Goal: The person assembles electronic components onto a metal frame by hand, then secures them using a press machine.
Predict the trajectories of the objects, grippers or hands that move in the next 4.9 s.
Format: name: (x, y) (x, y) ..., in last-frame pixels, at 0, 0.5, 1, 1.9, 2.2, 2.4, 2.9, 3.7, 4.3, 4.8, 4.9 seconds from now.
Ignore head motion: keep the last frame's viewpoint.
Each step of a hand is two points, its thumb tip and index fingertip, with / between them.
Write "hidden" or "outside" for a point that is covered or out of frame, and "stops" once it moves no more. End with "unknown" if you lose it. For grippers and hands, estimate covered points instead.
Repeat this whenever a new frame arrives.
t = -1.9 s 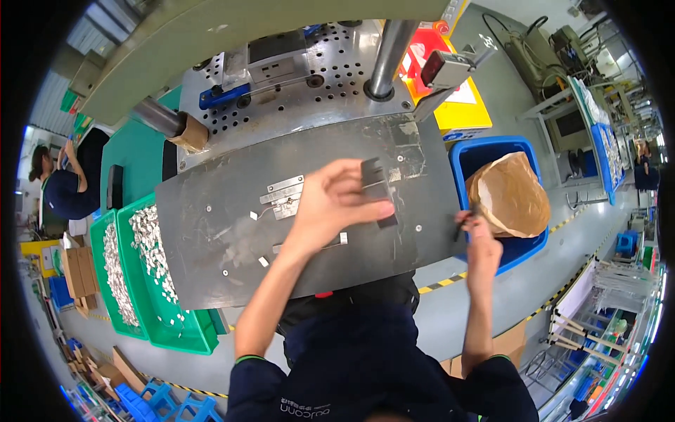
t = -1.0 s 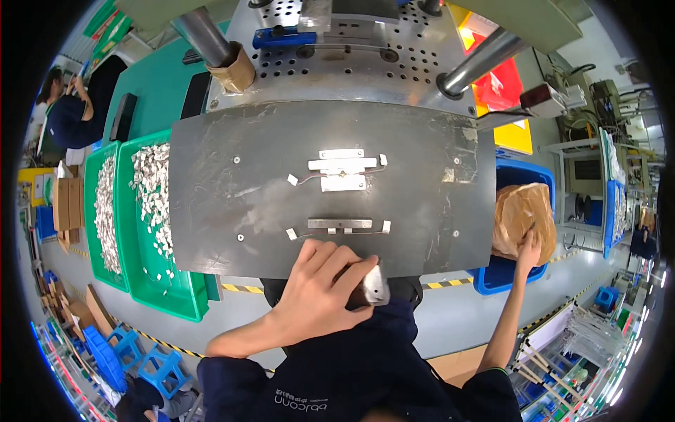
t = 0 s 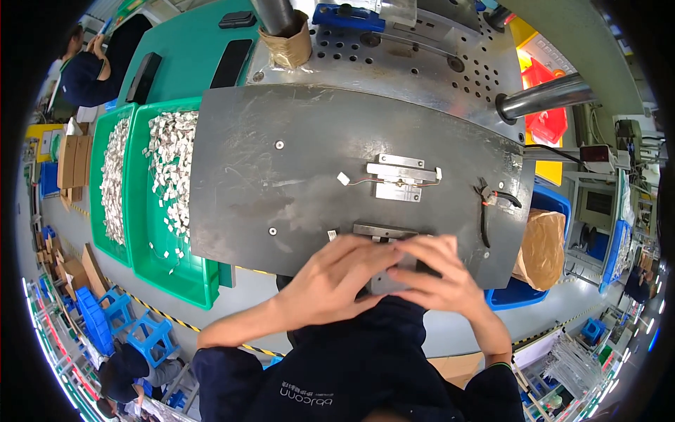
steel upper mold block: (388, 274) (405, 181) (424, 146) hidden hidden hidden hidden hidden hidden hidden hidden
steel lower mold with wired insert: (400, 177) (375, 174) (388, 150) hidden hidden hidden hidden hidden hidden hidden hidden
short wire with white connectors: (334, 234) (334, 234) (334, 234) (334, 234) (334, 234) (334, 234) (334, 234) (334, 234) (371, 244) stops
left hand: (379, 291)/(393, 253) (390, 207)/(402, 147) (403, 166)/(426, 119) (381, 149)/(389, 139) (385, 156)/(395, 151) (387, 157)/(396, 151) (388, 151)/(397, 146) (279, 269)/(272, 271) (359, 243)/(360, 238) (361, 238)/(361, 232) (361, 238)/(361, 232)
right hand: (397, 291)/(394, 272) (408, 210)/(405, 175) (424, 174)/(438, 131) (441, 29)/(453, 19) (445, 21)/(457, 10) (454, 10)/(462, 5) (443, 15)/(455, 0) (447, 284)/(441, 288) (390, 251)/(396, 251) (396, 243)/(399, 241) (396, 241)/(400, 237)

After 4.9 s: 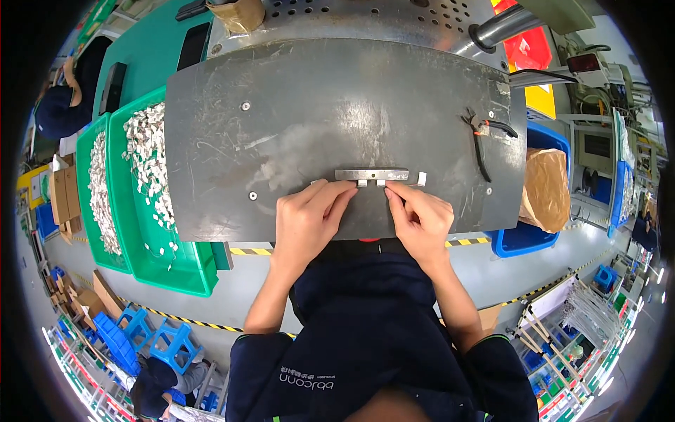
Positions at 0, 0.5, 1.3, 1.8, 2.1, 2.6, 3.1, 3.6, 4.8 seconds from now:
short wire with white connectors: (356, 186) (354, 205) (361, 194) (369, 200) (371, 211) (384, 205) (333, 211) hidden hidden
short wire with white connectors: (402, 185) (398, 193) (411, 197) (401, 208) (399, 210) (397, 211) (349, 209) hidden hidden
left hand: (350, 191)/(347, 185) (342, 206)/(343, 201) (354, 195)/(356, 179) (361, 204)/(369, 190) (372, 216)/(369, 200) (379, 216)/(358, 205) (344, 226)/(318, 233) (98, 228)/(96, 233) (133, 192)/(125, 178)
right hand: (388, 189)/(391, 184) (394, 195)/(397, 194) (429, 188)/(421, 187) (417, 197)/(413, 199) (417, 198)/(410, 200) (411, 202)/(405, 200) (385, 207)/(382, 196) (413, 182)/(415, 181) (407, 189)/(409, 188)

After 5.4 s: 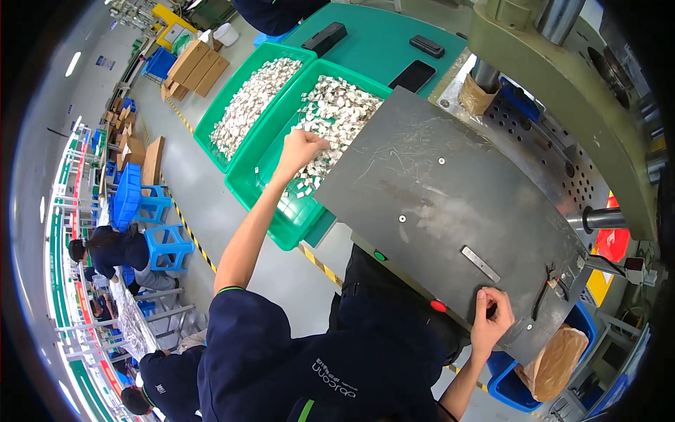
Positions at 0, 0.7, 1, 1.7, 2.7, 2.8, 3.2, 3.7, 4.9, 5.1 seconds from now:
short wire with white connectors: hidden (338, 127) (448, 184) (480, 230) (485, 247) (483, 242) (482, 235) (304, 124) (474, 216) (474, 216)
short wire with white connectors: hidden hidden (421, 219) (473, 264) (470, 278) (469, 276) (462, 280) (511, 272) (456, 287) (456, 281)
left hand: (327, 145)/(321, 147) (331, 129)/(341, 133) (425, 201)/(432, 212) (468, 255)/(475, 250) (469, 272)/(476, 269) (467, 269)/(473, 266) (468, 260)/(475, 255) (304, 141)/(306, 133) (455, 267)/(467, 260) (461, 269)/(467, 260)
right hand: (482, 291)/(484, 290) (487, 291)/(489, 289) (478, 261)/(487, 245) (476, 277)/(484, 275) (480, 288)/(485, 280) (481, 288)/(487, 281) (472, 292)/(477, 287) (516, 285)/(519, 282) (472, 285)/(474, 278) (473, 277)/(479, 277)

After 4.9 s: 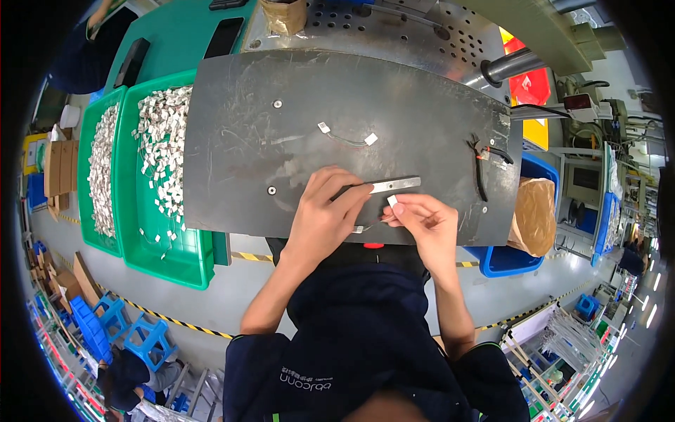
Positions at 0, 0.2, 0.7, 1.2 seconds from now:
right hand: (394, 206)/(392, 197) (390, 198)/(397, 193) (394, 196)/(410, 199) (391, 188)/(410, 186)

